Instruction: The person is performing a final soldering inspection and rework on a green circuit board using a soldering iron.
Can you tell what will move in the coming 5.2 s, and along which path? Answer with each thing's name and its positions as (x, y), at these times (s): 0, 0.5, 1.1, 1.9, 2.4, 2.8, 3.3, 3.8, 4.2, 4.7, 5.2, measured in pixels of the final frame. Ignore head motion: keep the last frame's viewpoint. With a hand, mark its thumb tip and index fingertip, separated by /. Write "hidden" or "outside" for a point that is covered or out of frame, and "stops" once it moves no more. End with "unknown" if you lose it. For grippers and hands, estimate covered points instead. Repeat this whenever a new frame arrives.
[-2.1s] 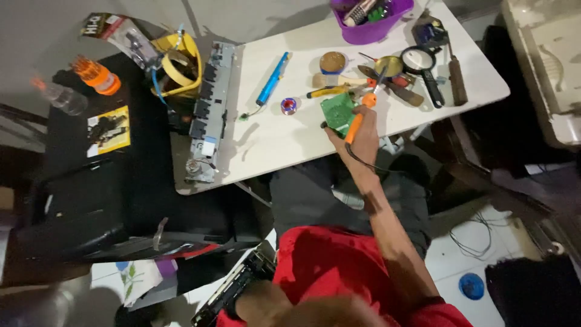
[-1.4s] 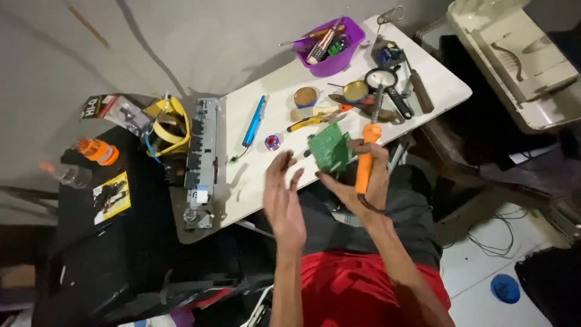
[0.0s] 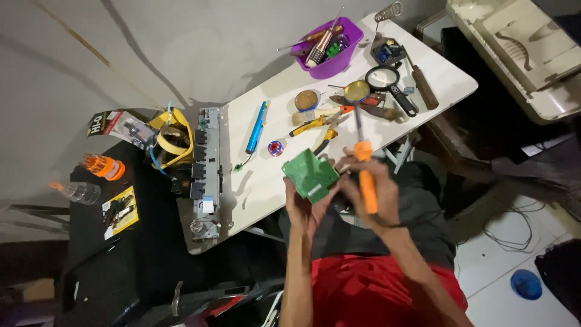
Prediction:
green circuit board: (310, 175) (302, 152) stops
orange-handled soldering iron: (365, 163) (397, 127) (378, 143) (368, 147) stops
left hand: (283, 174)/(312, 156) (282, 146)/(316, 142) stops
right hand: (339, 182)/(354, 159) (413, 124)/(393, 116) (386, 137)/(378, 137) (375, 142)/(369, 140) stops

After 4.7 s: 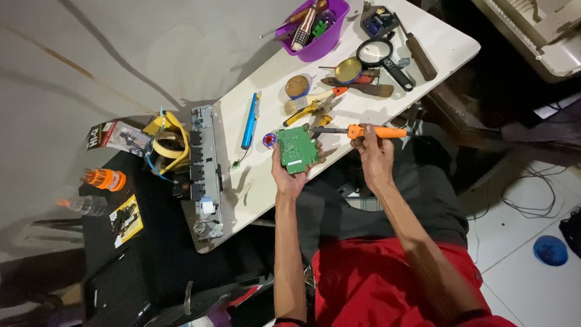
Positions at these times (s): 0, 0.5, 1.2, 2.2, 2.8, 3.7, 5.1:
orange-handled soldering iron: (364, 132) (364, 131) (362, 131) (394, 124) (419, 123) outside (414, 131)
right hand: (368, 126)/(361, 125) (369, 126)/(362, 124) (366, 125)/(360, 125) (401, 119)/(394, 129) (433, 120)/(421, 127) outside (425, 117)/(409, 125)

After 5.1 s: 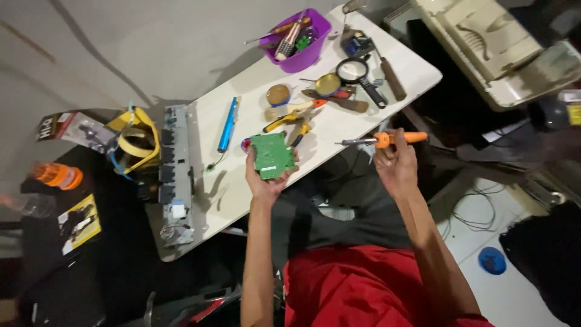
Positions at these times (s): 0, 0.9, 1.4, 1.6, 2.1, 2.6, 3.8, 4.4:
orange-handled soldering iron: (389, 140) (342, 139) (340, 142) (339, 142) (339, 144) (333, 151) (329, 159) (323, 161)
right hand: (399, 128)/(384, 135) (343, 136)/(342, 135) (340, 139)/(342, 136) (338, 139)/(339, 136) (338, 141)/(339, 138) (326, 151)/(331, 143) (321, 161)/(326, 149) (315, 162)/(320, 152)

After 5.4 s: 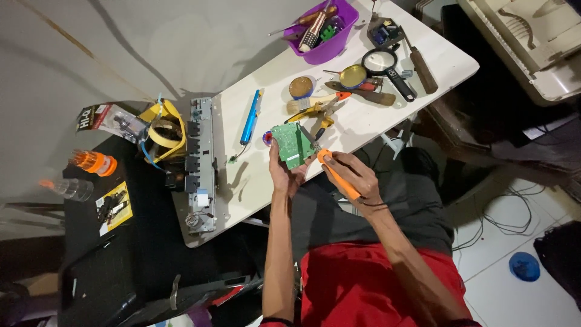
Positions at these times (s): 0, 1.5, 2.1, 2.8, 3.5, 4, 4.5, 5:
green circuit board: (293, 144) (298, 147) (305, 141) (291, 150) stops
orange-handled soldering iron: (330, 164) (366, 143) (370, 140) (364, 138) (356, 143) (350, 147) (348, 150) (342, 142)
left hand: (271, 138)/(294, 133) (290, 150)/(285, 124) (313, 152)/(301, 125) (270, 148)/(283, 134) (270, 142)/(297, 127) (269, 140)/(297, 129) (270, 140)/(297, 131) (271, 142)/(300, 134)
right hand: (323, 169)/(333, 151) (361, 142)/(368, 135) (365, 139)/(372, 130) (355, 144)/(357, 128) (346, 151)/(344, 139) (339, 153)/(337, 142) (348, 153)/(349, 141) (318, 161)/(326, 138)

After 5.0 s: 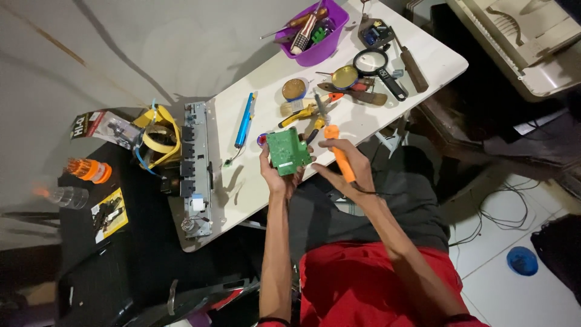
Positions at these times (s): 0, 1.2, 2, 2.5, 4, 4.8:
green circuit board: (288, 151) (277, 142) (277, 146) stops
orange-handled soldering iron: (335, 143) (330, 153) (340, 163) (332, 168) stops
left hand: (265, 145)/(294, 137) (251, 143)/(281, 121) (252, 146)/(269, 132) (250, 150)/(268, 126) (253, 151)/(278, 126) (252, 147)/(280, 127)
right hand: (311, 163)/(319, 140) (317, 164)/(317, 152) (336, 169)/(331, 156) (328, 177)/(319, 161) (328, 172)/(319, 160) (326, 172)/(316, 161)

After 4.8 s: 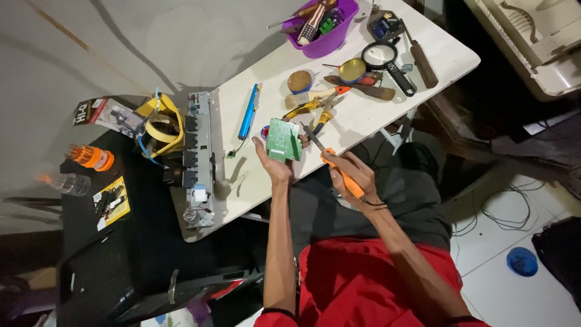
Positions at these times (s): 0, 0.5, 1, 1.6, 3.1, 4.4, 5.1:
left hand: (257, 138)/(285, 119) (245, 145)/(280, 118) (257, 139)/(281, 120) stops

